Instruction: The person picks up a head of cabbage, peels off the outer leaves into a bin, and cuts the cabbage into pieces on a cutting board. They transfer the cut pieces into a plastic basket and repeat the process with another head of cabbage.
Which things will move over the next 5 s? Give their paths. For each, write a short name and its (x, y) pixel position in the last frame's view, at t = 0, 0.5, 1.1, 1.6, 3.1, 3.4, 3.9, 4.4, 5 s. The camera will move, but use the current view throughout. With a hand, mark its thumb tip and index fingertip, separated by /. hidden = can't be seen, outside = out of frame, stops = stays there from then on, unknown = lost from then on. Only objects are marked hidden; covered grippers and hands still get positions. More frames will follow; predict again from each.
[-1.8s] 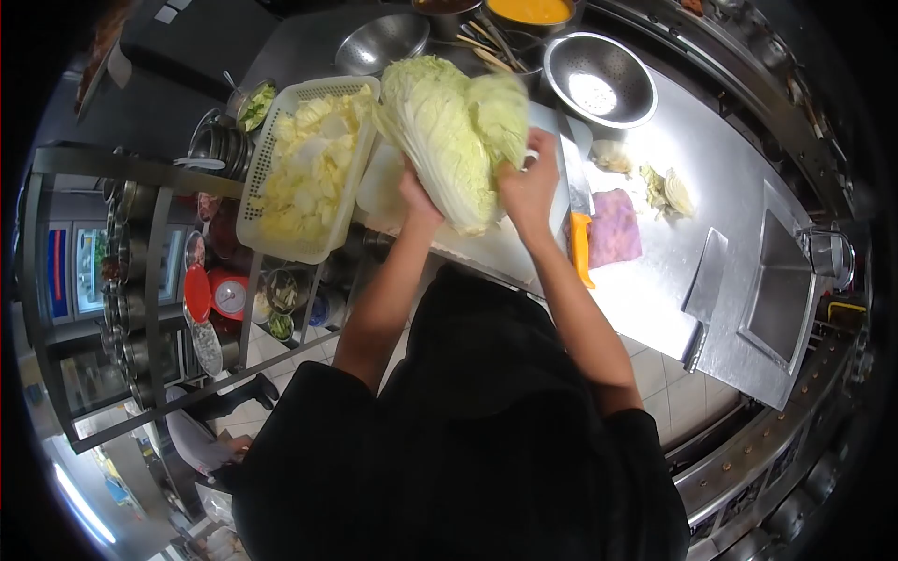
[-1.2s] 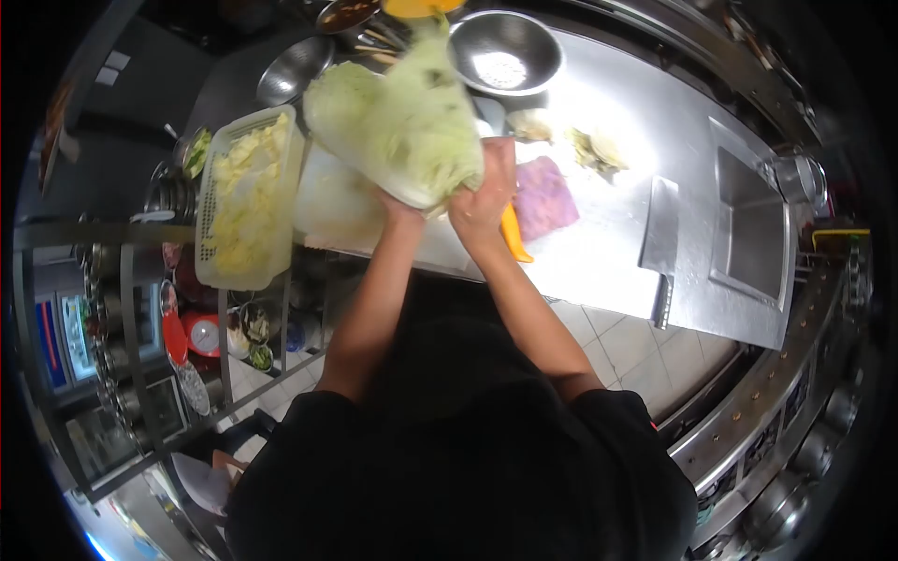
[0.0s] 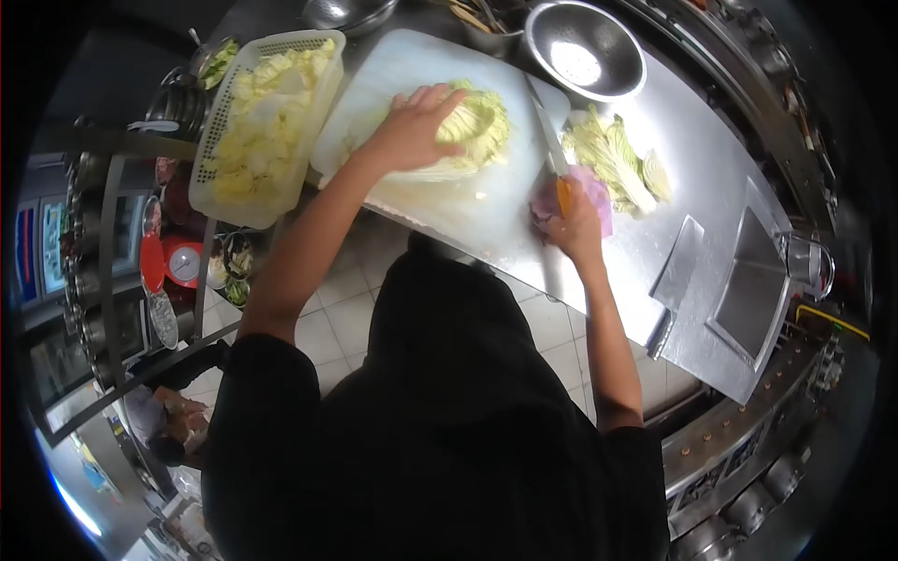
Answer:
napa cabbage head: (442, 133) (429, 122) (442, 125) (432, 141) (411, 160) (403, 166) (422, 149) (409, 138) (409, 138)
orange-handled knife: (557, 161) (510, 147) (498, 119) (528, 155) (519, 173) (541, 212) (511, 185) (635, 257) (593, 310)
leafy cabbage trimmings: hidden hidden hidden (519, 149) (519, 149) (519, 149) (519, 149) (526, 142) (607, 152)
left hand: (450, 150)/(464, 103) (458, 120)/(462, 91) (465, 120)/(475, 99) (435, 150)/(462, 135) (408, 201)/(425, 198) (398, 211)/(409, 214) (411, 166)/(431, 149) (543, 186)/(552, 127) (615, 172)/(626, 147)
right hand: (561, 212)/(562, 183) (522, 228)/(538, 183) (489, 186)/(508, 154) (521, 239)/(530, 196) (499, 198)/(489, 168) (521, 236)/(518, 215) (492, 208)/(495, 187) (625, 286)/(615, 268) (577, 337)/(574, 319)

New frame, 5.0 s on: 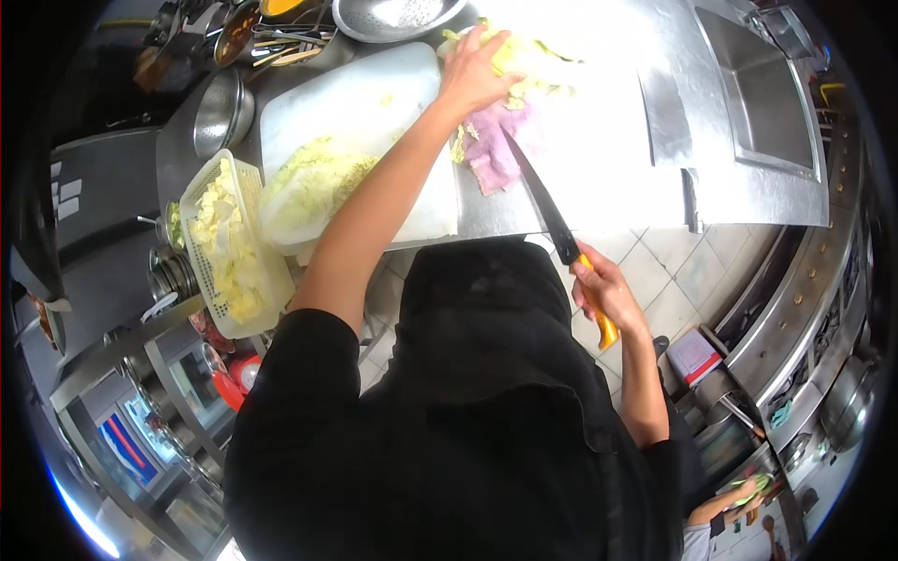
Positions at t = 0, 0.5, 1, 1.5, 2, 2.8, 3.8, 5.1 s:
napa cabbage head: (314, 189) (314, 189) (314, 189) (314, 189) (318, 197) (327, 177) (307, 193) (353, 188)
orange-handled knife: (558, 236) (594, 246) (612, 248) (601, 251) (522, 211) (390, 161) (317, 177) (395, 216)
left hand: (510, 72)/(500, 40) (459, 135)/(456, 101) (462, 134)/(462, 98) (442, 71)/(445, 32) (304, 224)/(271, 167) (289, 196)/(258, 177) (274, 200)/(252, 193) (301, 172)/(298, 159)
right hand: (580, 265)/(572, 245) (606, 284)/(604, 254) (621, 276)/(613, 251) (609, 287)/(604, 258) (550, 256)/(538, 222) (391, 181)/(394, 168) (325, 190)/(328, 174) (416, 255)/(412, 231)

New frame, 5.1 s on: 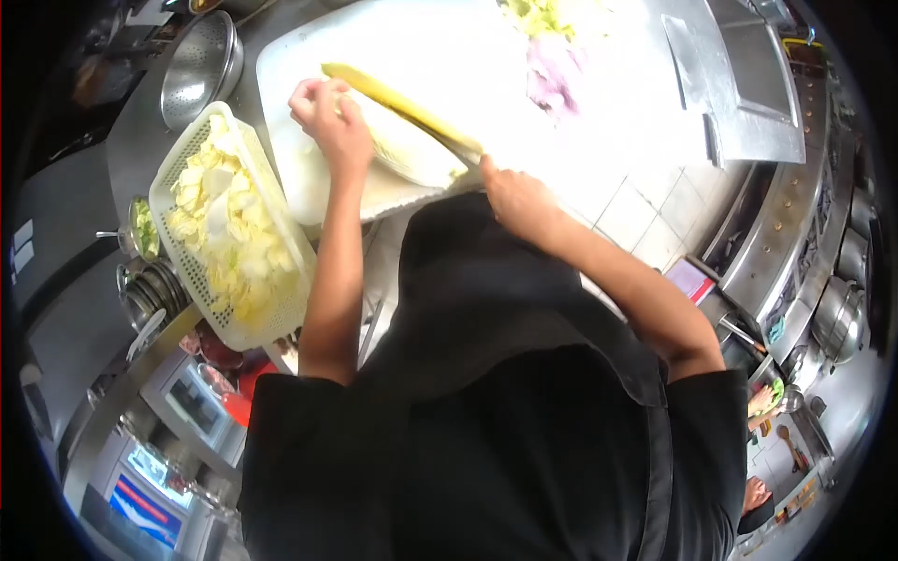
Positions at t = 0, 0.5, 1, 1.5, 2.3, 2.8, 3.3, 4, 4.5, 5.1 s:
napa cabbage head: (400, 129) (373, 137) hidden hidden hidden hidden hidden hidden hidden hidden
napa cabbage half: hidden hidden (371, 148) (314, 136) (340, 137) (365, 128) (361, 130) (374, 109) (359, 118) (359, 116)
napa cabbage half: hidden hidden (414, 74) (442, 48) (481, 15) stops
orange-handled knife: (470, 154) (430, 144) (397, 111) (481, 108) (390, 126) (419, 146) (419, 161) (425, 169) (381, 159) (364, 159)
left hand: (348, 106)/(347, 89) (348, 156)/(283, 185) (358, 172)/(311, 161) (310, 169)/(251, 119) (352, 171)/(307, 133) (368, 161)/(318, 130) (360, 189)/(305, 155) (365, 170)/(319, 140) (336, 192)/(303, 171) (337, 199)/(312, 186)
right hand: (501, 196)/(493, 170) (470, 181)/(456, 141) (442, 137)/(438, 124) (505, 131)/(502, 111) (426, 135)/(413, 117) (462, 158)/(451, 139) (469, 171)/(447, 142) (472, 181)/(455, 158) (427, 170)/(419, 150) (402, 164)/(393, 146)

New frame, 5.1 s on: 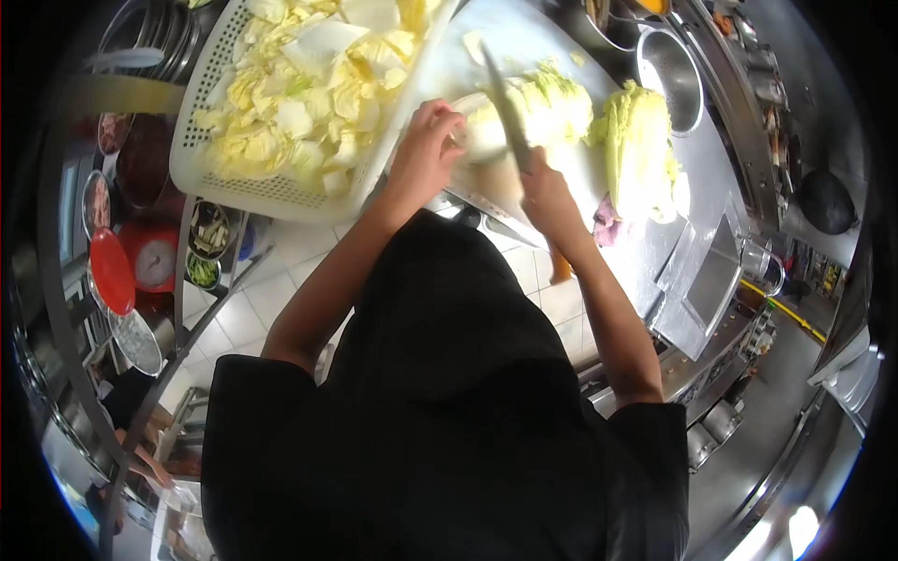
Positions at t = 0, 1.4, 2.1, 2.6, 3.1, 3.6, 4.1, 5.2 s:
napa cabbage half: (516, 112) (529, 114) (529, 114) (529, 114) (526, 108) (388, 33) (306, 62) (306, 62)
orange-handled knife: (521, 151) (614, 213) (652, 329) (668, 248) (662, 238) stops
cabbage stem end: hidden (454, 165) (696, 231) hidden hidden hidden hidden hidden
left hand: (456, 149)/(462, 121) (437, 179)/(443, 175) (694, 229)/(703, 223) (471, 211)/(457, 156) (501, 146)/(509, 81) (373, 102)/(314, 6) (318, 166)/(260, 97) (512, 60)/(511, 41)
right hand: (522, 178)/(531, 162) (603, 232)/(602, 221) (637, 339)/(638, 335) (659, 248)/(676, 238) (534, 88)/(554, 72) outside (564, 110)/(578, 92) (520, 55)/(506, 39)

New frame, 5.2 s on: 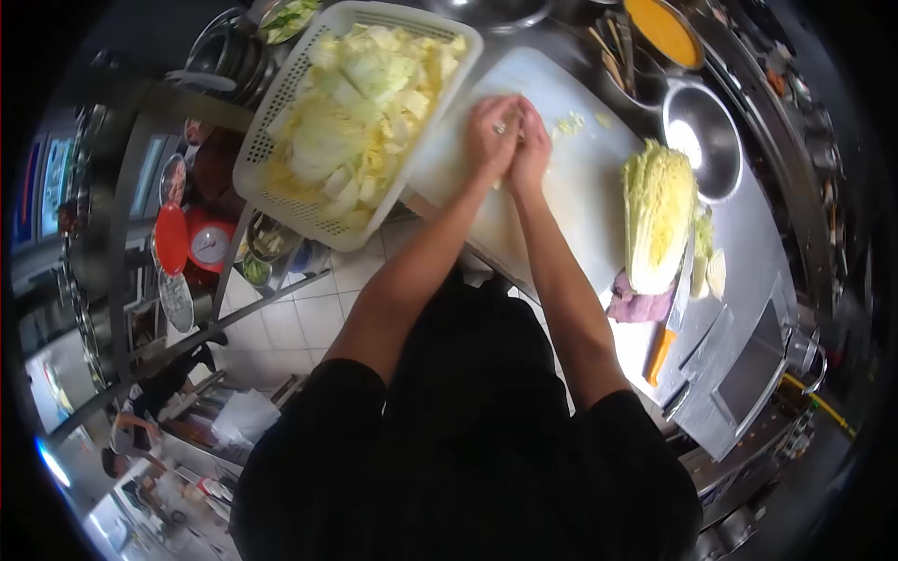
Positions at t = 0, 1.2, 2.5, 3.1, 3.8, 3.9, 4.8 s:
napa cabbage half: (657, 215) (657, 215) (662, 204) (575, 118) (521, 183) (520, 187) (511, 180)
orange-handled knife: (675, 316) (675, 316) (688, 326) (638, 355) (628, 336) (579, 315) (595, 250)
left hand: (525, 120)/(523, 102) (455, 227)/(480, 246) (681, 230)/(674, 215) (528, 162)/(540, 100) (522, 213)/(564, 158) (524, 211)/(563, 158) (498, 187)/(511, 134)
right hand: (529, 115)/(521, 100) (481, 221)/(475, 188) (657, 362)/(675, 342) (622, 387)/(624, 377) (599, 358)/(607, 349) (564, 343)/(573, 336) (595, 277)/(603, 263)

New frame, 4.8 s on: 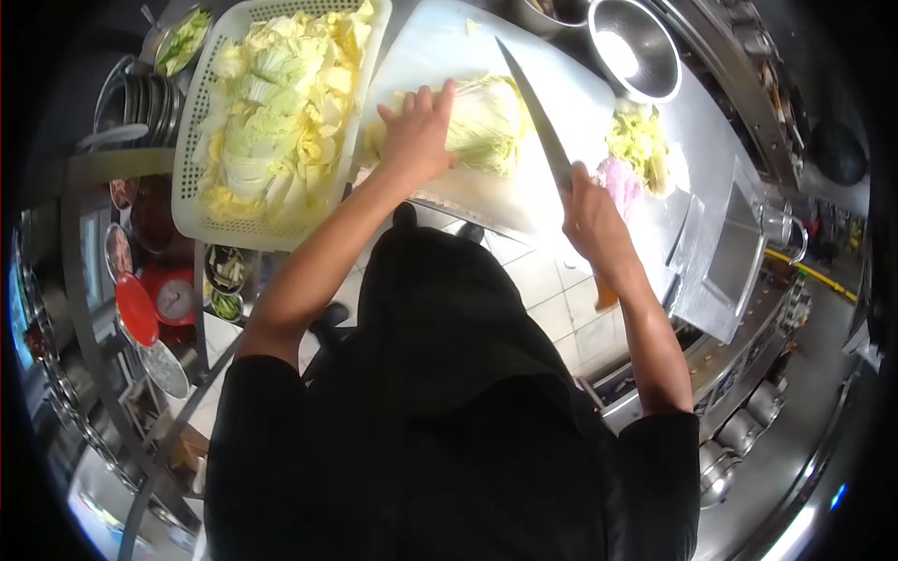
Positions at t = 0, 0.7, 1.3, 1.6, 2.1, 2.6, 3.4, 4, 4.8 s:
napa cabbage half: (456, 126) (435, 124) (429, 122) (431, 120) (446, 117) (465, 118) (450, 128) (441, 121) (479, 129)
orange-handled knife: (561, 171) (544, 182) (534, 197) (507, 193) (487, 168) (519, 208) (514, 201) (482, 220) (456, 173)
left hand: (444, 137)/(445, 81) (428, 147)/(427, 88) (411, 146)/(414, 100) (410, 145)/(412, 99) (421, 164)/(418, 106) (442, 165)/(428, 105) (411, 169)/(403, 125) (419, 166)/(414, 126) (422, 157)/(419, 119)
right hand: (568, 198)/(572, 182) (548, 218)/(559, 194) (538, 226)/(546, 210) (514, 219)/(521, 198) (494, 193)/(499, 177) (532, 236)/(539, 211) (520, 222)/(525, 201) (501, 256)/(505, 241) (479, 202)/(478, 188)

